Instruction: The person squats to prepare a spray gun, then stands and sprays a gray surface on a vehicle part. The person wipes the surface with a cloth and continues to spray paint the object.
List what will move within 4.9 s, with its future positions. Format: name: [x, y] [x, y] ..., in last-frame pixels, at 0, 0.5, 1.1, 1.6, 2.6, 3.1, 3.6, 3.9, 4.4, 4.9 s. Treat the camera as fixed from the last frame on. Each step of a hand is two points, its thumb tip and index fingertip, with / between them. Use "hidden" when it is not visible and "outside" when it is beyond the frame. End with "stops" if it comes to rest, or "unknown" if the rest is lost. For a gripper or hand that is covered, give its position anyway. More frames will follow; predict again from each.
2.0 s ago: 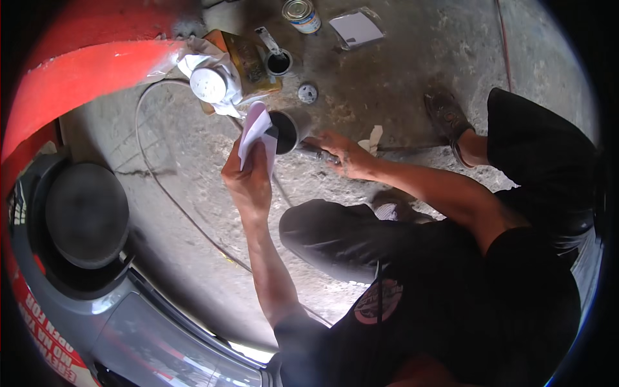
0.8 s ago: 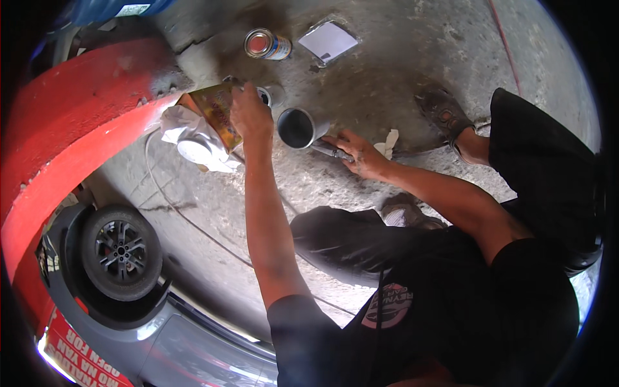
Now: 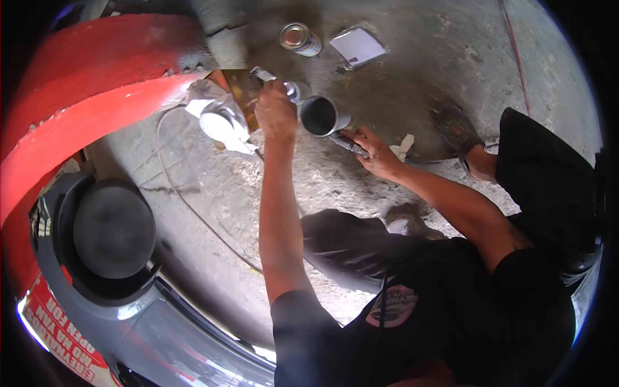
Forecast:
metal spray gun with paint cup: [333, 131] [327, 144] [364, 195] [380, 280] outside outside outside outside outside outside
round silver cup lid: [217, 126] [216, 125] [307, 213] [317, 324] hidden outside outside outside outside outside
long reddish air hose: [196, 215] [196, 215] [253, 242] [232, 325] outside outside outside outside outside outside
left hand: [281, 94]/[282, 88] [230, 120]/[206, 114] [328, 217]/[290, 204] [346, 332]/[302, 322] unknown
right hand: [361, 153]/[341, 132] [355, 158]/[334, 142] [375, 209]/[358, 194] [395, 295]/[378, 273] outside outside outside outside outside outside

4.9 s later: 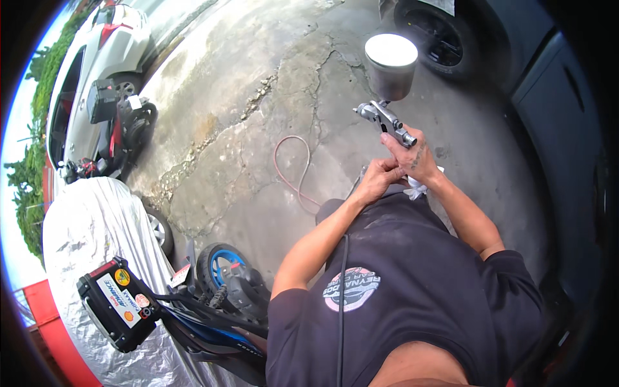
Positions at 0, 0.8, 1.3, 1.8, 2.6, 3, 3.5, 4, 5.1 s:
metal spray gun with paint cup: [384, 116] [282, 10] outside outside outside outside outside outside outside
round silver cup lid: [391, 49] outside outside outside outside outside outside outside outside
long reddish air hose: [295, 188] hidden hidden outside outside outside outside outside outside
left hand: [405, 170]/[411, 168] [271, 2]/[281, 5] outside outside outside unknown
right hand: [386, 137]/[389, 141] [280, 18]/[283, 7] outside outside outside outside outside outside outside

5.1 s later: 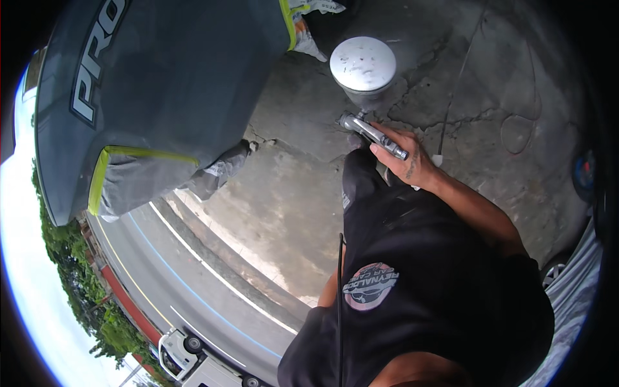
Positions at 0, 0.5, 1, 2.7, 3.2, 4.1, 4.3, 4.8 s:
metal spray gun with paint cup: [368, 130] [365, 128] [370, 124] [339, 90] [351, 98] [291, 131] [292, 133] [304, 114]
round silver cup lid: [363, 64] [363, 64] [370, 60] [355, 47] [357, 55] [287, 75] [289, 78] [306, 66]
long reddish air hose: [447, 114] [449, 119] [451, 121] [386, 64] [403, 80] [360, 142] [365, 139] [368, 123]
right hand: [377, 147]/[370, 123] [374, 146]/[368, 122] [378, 142]/[372, 118] [345, 102]/[339, 84] [359, 110]/[351, 93] [297, 146]/[293, 125] [300, 148]/[295, 125] [309, 130]/[306, 110]

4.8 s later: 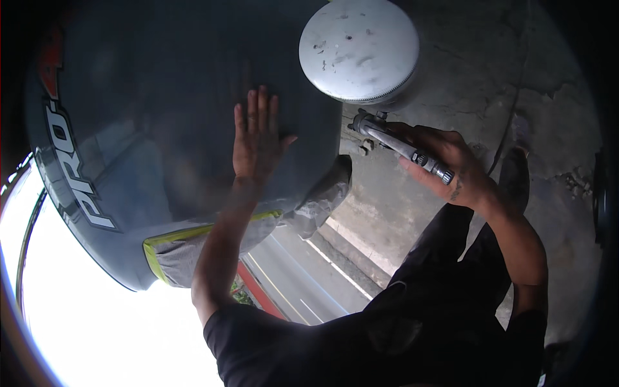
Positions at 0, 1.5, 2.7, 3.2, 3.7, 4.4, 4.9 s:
metal spray gun with paint cup: [390, 138] [421, 111] [429, 103] [437, 121] [437, 113] [424, 136] [428, 135]
round silver cup lid: [359, 50] [395, 33] [403, 31] [408, 46] [408, 33] [382, 57] [394, 42]
long reddish air hose: [505, 135] [527, 120] [528, 119] [527, 114] [523, 117] [522, 141] [527, 122]
left hand: [293, 135]/[272, 98] [319, 102]/[308, 67] [328, 102]/[329, 73] [338, 150]/[336, 125] [335, 142]/[337, 114] [331, 95]/[330, 65] [337, 152]/[331, 128]
right hand: [407, 165]/[392, 130] [441, 137]/[431, 99] [446, 131]/[437, 91] [453, 146]/[443, 112] [451, 136]/[442, 102] [437, 159]/[427, 128] [442, 161]/[432, 126]

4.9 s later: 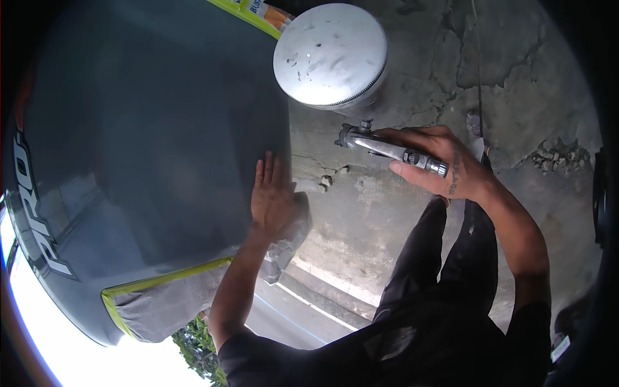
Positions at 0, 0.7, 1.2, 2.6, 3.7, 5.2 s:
metal spray gun with paint cup: [378, 144] [383, 108] [395, 79] [440, 117] [503, 126] [457, 144]
round silver cup lid: [330, 55] outside outside [423, 7] [505, 28] [465, 48]
long reddish air hose: [480, 102] [443, 72] [423, 54] [454, 98] [549, 93] [490, 122]
left hand: [292, 186]/[284, 162] [445, 172]/[455, 158] [471, 136]/[477, 131] [494, 169]/[497, 163] [504, 183]/[506, 173] [478, 184]/[487, 161]
right hand: [398, 168]/[380, 134] [396, 141]/[398, 125] [419, 112]/[402, 82] [453, 150]/[447, 126] [503, 156]/[511, 160] [478, 172]/[479, 155]

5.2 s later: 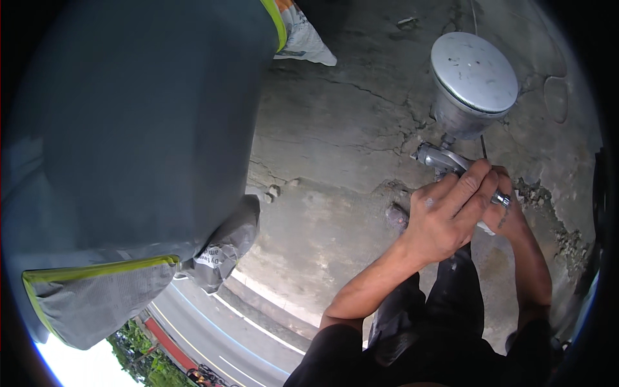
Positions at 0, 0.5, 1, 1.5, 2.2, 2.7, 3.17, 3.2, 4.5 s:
metal spray gun with paint cup: [451, 160] [456, 151] [446, 161] [454, 126] [433, 113] [437, 85] [424, 84] [421, 87] [424, 100]
round silver cup lid: [474, 73] [477, 58] [451, 58] [521, 22] [516, 9] hidden hidden hidden hidden
long reddish air hose: [483, 145] [484, 137] [486, 134] [470, 105] hidden hidden hidden hidden [469, 66]
left hand: [472, 200]/[487, 177] [464, 194]/[463, 178] [343, 97]/[361, 89] [468, 187]/[472, 177] [466, 182]/[467, 169] [443, 195]/[443, 180] [409, 280]/[395, 261] [409, 279]/[394, 260] [409, 271]/[401, 259]
right hand: [465, 192]/[465, 175] [465, 179]/[456, 153] [460, 189]/[451, 161] [465, 164]/[458, 155] [447, 152]/[438, 127] [449, 126]/[442, 118] [436, 121]/[432, 112] [433, 124]/[430, 113] [447, 127]/[433, 118]

